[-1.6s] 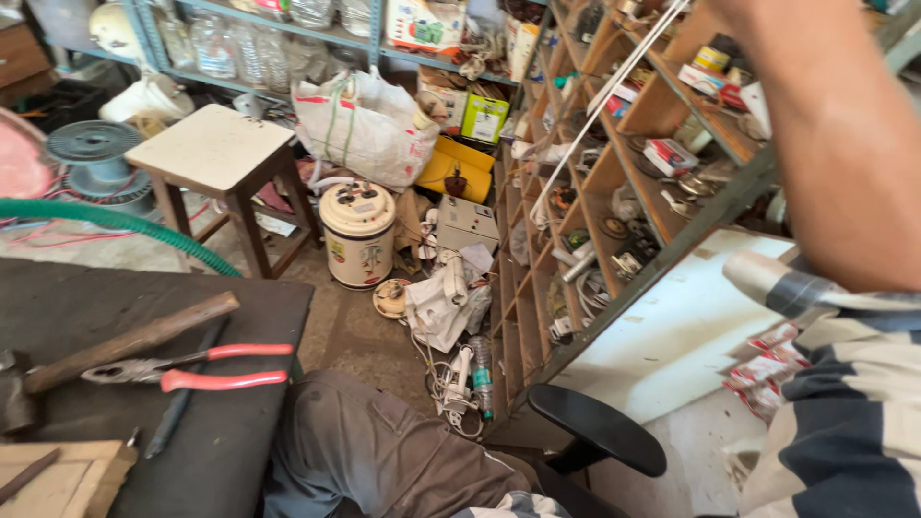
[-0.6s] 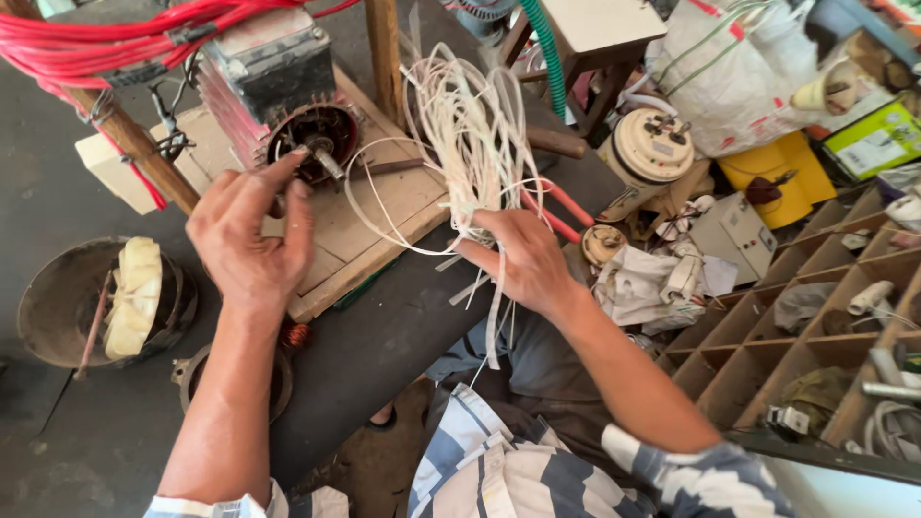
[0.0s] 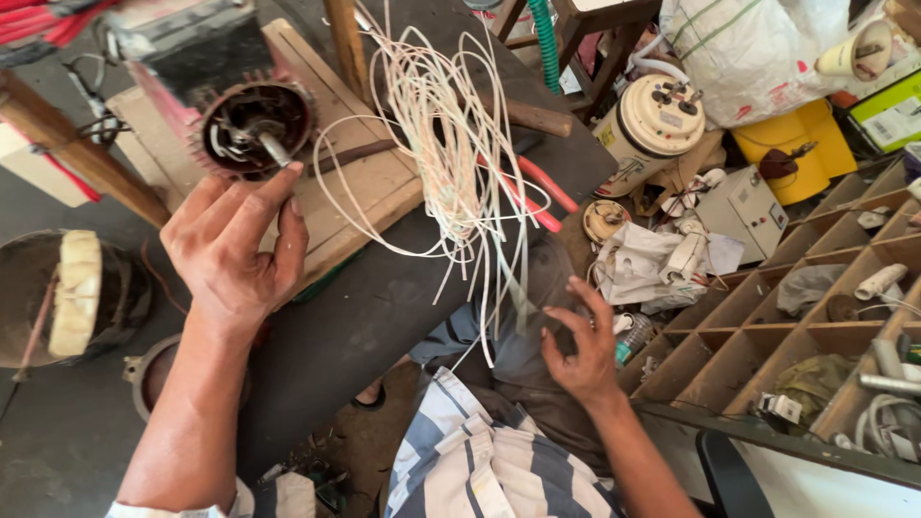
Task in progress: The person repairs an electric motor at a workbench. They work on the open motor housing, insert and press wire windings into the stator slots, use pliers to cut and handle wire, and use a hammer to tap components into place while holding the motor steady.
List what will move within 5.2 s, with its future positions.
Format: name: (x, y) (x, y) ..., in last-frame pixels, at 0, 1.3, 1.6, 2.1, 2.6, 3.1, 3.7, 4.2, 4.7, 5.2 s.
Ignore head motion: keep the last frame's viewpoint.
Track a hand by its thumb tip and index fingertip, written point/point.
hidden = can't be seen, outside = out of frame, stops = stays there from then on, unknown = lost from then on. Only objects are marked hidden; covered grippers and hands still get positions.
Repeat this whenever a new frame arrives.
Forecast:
red-handled pliers: (525, 184) (525, 184) (525, 184) (525, 184) (525, 184) (525, 184) (525, 184) (525, 184) (525, 184) (505, 183)
left hand: (286, 196)/(294, 173) (502, 405)/(516, 380) (506, 384)/(512, 365) (509, 342)/(550, 309) (487, 325)/(528, 276) (473, 324)/(508, 276) (460, 281)/(468, 261) (455, 278)/(463, 257) (454, 267)/(466, 247) (453, 262)/(468, 247)
right hand: (543, 326)/(548, 306) (502, 325)/(508, 309) (510, 321)/(512, 307) (533, 321)/(532, 295) (519, 316)/(518, 309) (504, 318)/(504, 305) (505, 313)/(500, 303) (525, 285)/(521, 274) (527, 199)/(541, 165) (535, 205)/(525, 155)

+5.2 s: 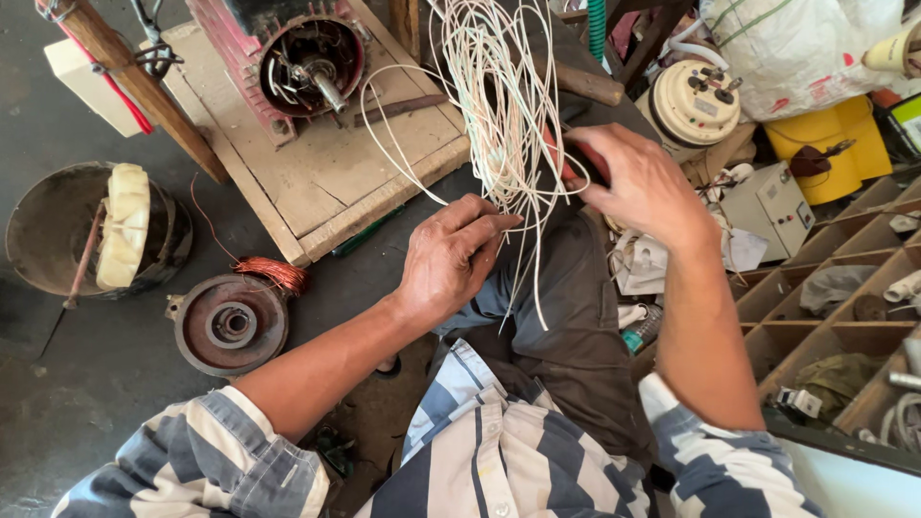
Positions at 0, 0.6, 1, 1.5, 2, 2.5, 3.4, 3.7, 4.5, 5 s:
red-handled pliers: (564, 155) (603, 172) (640, 271) (515, 332) (502, 295) (499, 293) (495, 241) (473, 203) (463, 168) (464, 165)
short white sleeve piece: hidden (508, 230) (506, 233) (489, 231) (474, 230) (470, 231) (440, 199) (400, 156) hidden hidden
longer white sleeve length: hidden (546, 230) (544, 232) (530, 232) hidden hidden hidden hidden (522, 91) (522, 82)
left hand: (497, 236)/(515, 221) (478, 242)/(515, 216) (484, 236)/(510, 199) (471, 229)/(491, 191) (470, 232)/(479, 187) (471, 236)/(478, 182) (445, 205)/(415, 99) (417, 159)/(348, 32) (418, 134)/(363, 20) (416, 130)/(363, 17)
right hand: (579, 185)/(575, 132) (623, 226)/(638, 187) (643, 324)/(635, 317) (533, 397)/(513, 369) (499, 362)/(486, 324) (491, 363)/(486, 301) (500, 293)/(484, 276) (478, 259)/(458, 233) (475, 202)/(475, 174) (463, 203)/(466, 200)

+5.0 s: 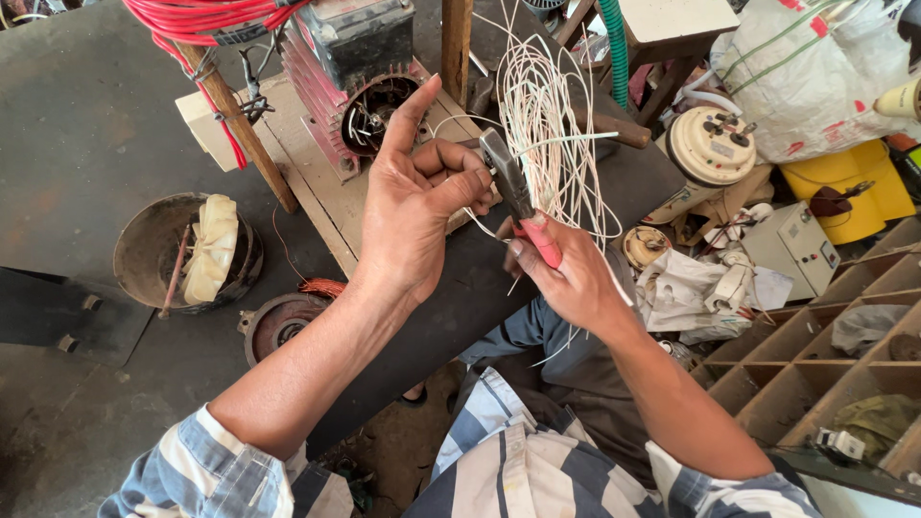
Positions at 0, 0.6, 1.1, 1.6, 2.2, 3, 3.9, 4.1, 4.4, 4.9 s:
red-handled pliers: (525, 211) (522, 203) (522, 210) (508, 200) (508, 191) (530, 196) (634, 374) (639, 433) (676, 399) (642, 336)
short white sleeve piece: hidden hidden hidden hidden hidden hidden (580, 340) (596, 416) (582, 385) (562, 338)
longer white sleeve length: (573, 138) (560, 131) (575, 141) (545, 131) (570, 124) (577, 133) (663, 308) (656, 365) (663, 334) (676, 282)
left hand: (480, 180)/(435, 85) (466, 167)/(433, 88) (466, 173)/(487, 83) (443, 154)/(450, 63) (439, 148)/(342, 29) (470, 161)/(405, 53) (594, 379)/(587, 409) (600, 448)/(589, 485) outside (567, 353)/(584, 365)
right hand: (512, 244)/(512, 241) (513, 238)/(523, 223) (511, 249)/(518, 235) (496, 238)/(504, 214) (498, 236)/(507, 192) (528, 246)/(533, 219) (629, 385)/(611, 353) (640, 451)/(620, 413) (665, 438)/(639, 441) (640, 356)/(643, 327)

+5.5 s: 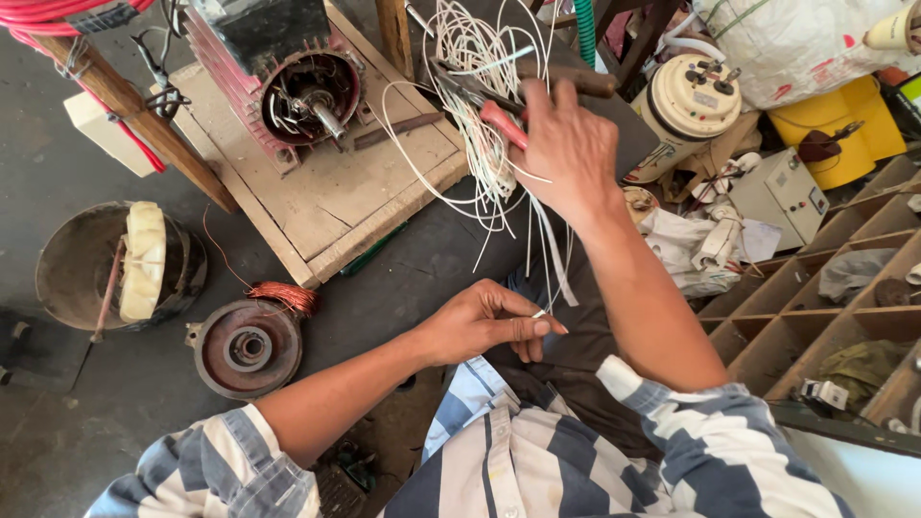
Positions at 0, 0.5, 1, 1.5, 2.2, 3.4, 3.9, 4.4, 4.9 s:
short white sleeve piece: (540, 314) (536, 292) (536, 285) (537, 276) (553, 232) (394, 154) (364, 116) (359, 115) (347, 123)
longer white sleeve length: (501, 60) (476, 87) (476, 87) (476, 87) (476, 87) hidden hidden hidden hidden
left hand: (544, 326)/(559, 334) (543, 303)/(561, 310) (540, 293)/(545, 313) (540, 284)/(547, 299) (519, 257)/(522, 247) (368, 209)/(365, 191) stops
right hand: (504, 130)/(530, 84) (582, 165)/(580, 125) (544, 293)/(538, 278) (545, 271)/(541, 266) (567, 223)/(563, 217) (400, 146)/(402, 124) (360, 123)/(370, 87) (351, 123)/(364, 86) (340, 128)/(350, 98)

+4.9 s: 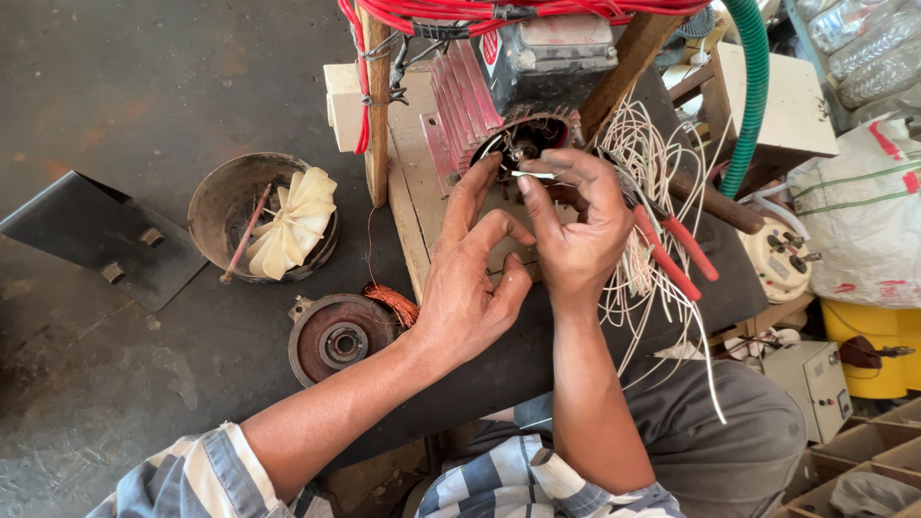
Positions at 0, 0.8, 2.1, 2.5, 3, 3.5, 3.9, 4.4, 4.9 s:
short white sleeve piece: (534, 176) (521, 178) (499, 172) (498, 168) (496, 172) stops
left hand: (513, 260)/(523, 239) (507, 256)/(512, 238) (496, 251)/(505, 225) stops
right hand: (524, 177)/(550, 156) (517, 181)/(532, 169) (486, 188)/(515, 174) (489, 194)/(513, 179) (482, 198)/(510, 183) (477, 207)/(510, 185) (482, 200)/(514, 182) (485, 198)/(518, 185) (479, 203)/(519, 187)

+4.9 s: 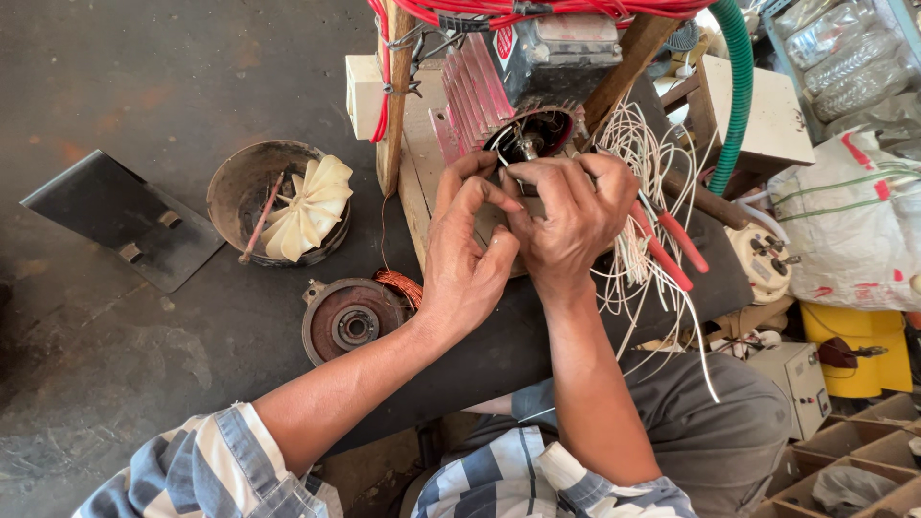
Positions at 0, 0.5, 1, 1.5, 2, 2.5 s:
right hand: (484, 186)/(521, 173) (482, 195)/(520, 176) (483, 189)/(522, 176) (492, 170)/(521, 165) (500, 161)/(521, 148) (498, 165)/(515, 160)

